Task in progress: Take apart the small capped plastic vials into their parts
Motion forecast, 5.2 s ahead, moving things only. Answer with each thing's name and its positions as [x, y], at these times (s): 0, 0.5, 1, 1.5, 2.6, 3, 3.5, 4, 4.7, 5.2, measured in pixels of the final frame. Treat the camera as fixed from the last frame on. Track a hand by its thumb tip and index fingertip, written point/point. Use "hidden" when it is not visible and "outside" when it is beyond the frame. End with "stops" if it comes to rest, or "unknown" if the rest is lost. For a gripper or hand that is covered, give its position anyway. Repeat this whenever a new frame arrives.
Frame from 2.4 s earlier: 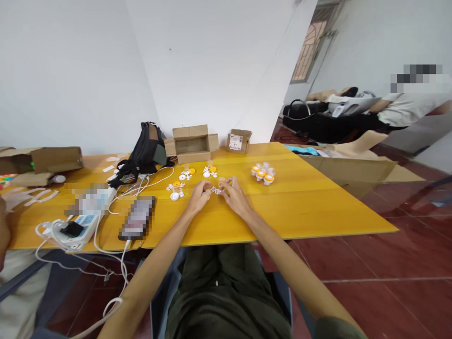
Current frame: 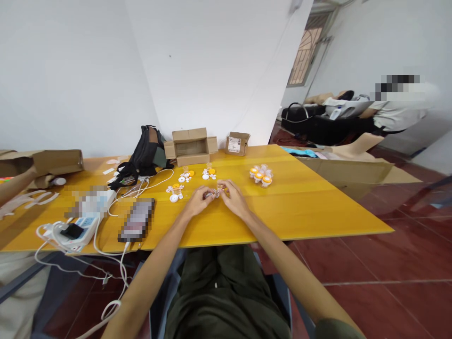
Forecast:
left hand: [214, 196]/[215, 196] [218, 192]/[216, 192] [218, 194]/[218, 191] [217, 193]/[218, 192] [205, 192]/[208, 186] [205, 193]/[208, 189] [209, 192]/[206, 197] [216, 200]/[217, 198] [219, 204]/[217, 201] [218, 202]/[217, 204]
right hand: [219, 190]/[214, 187] [212, 197]/[211, 194] [212, 197]/[213, 196] [212, 200]/[216, 197] [214, 204]/[214, 205] [215, 202]/[213, 205] [217, 200]/[214, 206] [218, 198]/[216, 203] [221, 198]/[217, 200] [221, 201]/[217, 201]

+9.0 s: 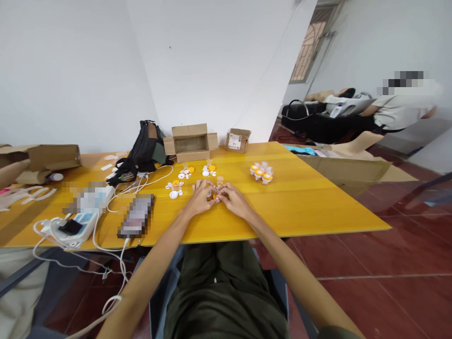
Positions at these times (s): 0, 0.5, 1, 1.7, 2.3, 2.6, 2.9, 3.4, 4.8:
left hand: [218, 199]/[217, 197] [218, 200]/[217, 197] [218, 200]/[216, 197] [219, 200]/[217, 197] [217, 201]/[218, 197] [216, 201]/[217, 197] [217, 199]/[217, 196] [215, 191]/[213, 188] [219, 197]/[218, 196]

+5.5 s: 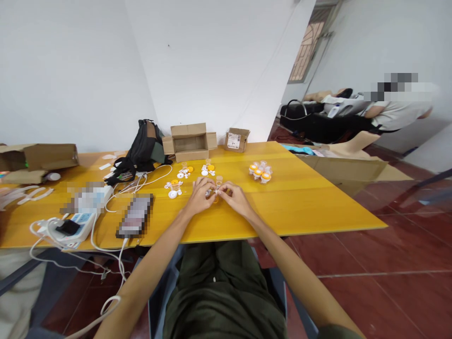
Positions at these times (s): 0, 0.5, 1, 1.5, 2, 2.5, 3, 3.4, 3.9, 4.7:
left hand: [215, 193]/[217, 192] [215, 195]/[217, 194] [215, 196]/[218, 194] [216, 196]/[218, 194] [215, 194]/[218, 192] [216, 194]/[218, 192] [212, 193]/[215, 191] [211, 194]/[215, 192] [213, 193]/[215, 192] [206, 190]/[210, 187]

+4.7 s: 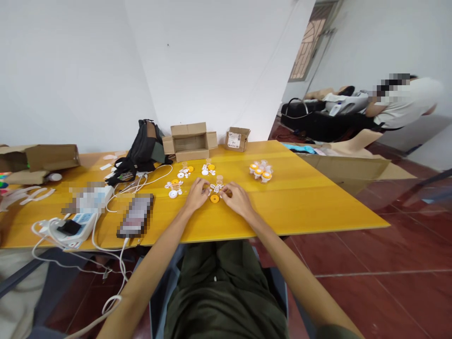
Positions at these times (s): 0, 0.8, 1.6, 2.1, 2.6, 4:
clear plastic vial body: [220, 179] [220, 179] [221, 178] [227, 174] [230, 165] [230, 157]
left hand: [207, 189]/[211, 187] [215, 196]/[217, 193] [230, 202]/[227, 187] [232, 186]/[233, 182] [236, 177]/[236, 173] [238, 172]/[234, 160]
right hand: [221, 193]/[220, 196] [222, 191]/[218, 195] [222, 174]/[217, 178] [238, 168]/[232, 175] [241, 173]/[232, 178] [239, 179]/[234, 181]

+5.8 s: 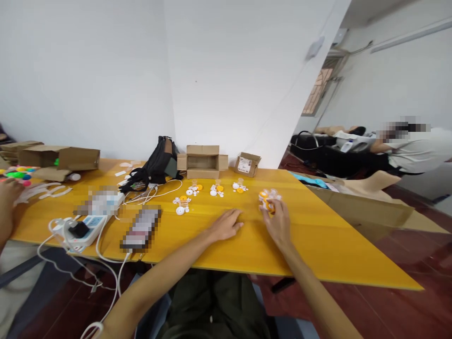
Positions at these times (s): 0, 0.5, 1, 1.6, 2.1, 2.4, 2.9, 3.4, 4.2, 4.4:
small vial with orange and white cap: [269, 204] [228, 207] stops
left hand: [241, 223]/[244, 214] [228, 212]/[229, 208] [228, 211]/[227, 207] [226, 215]/[225, 211] [228, 212]/[225, 208] [226, 207]/[225, 203] [227, 204]/[226, 203] [227, 204]/[225, 204] stops
right hand: [259, 205]/[260, 203] [224, 207]/[225, 206] [225, 210]/[226, 206] [223, 211]/[223, 202] [225, 208]/[226, 203] [223, 211]/[224, 208] stops

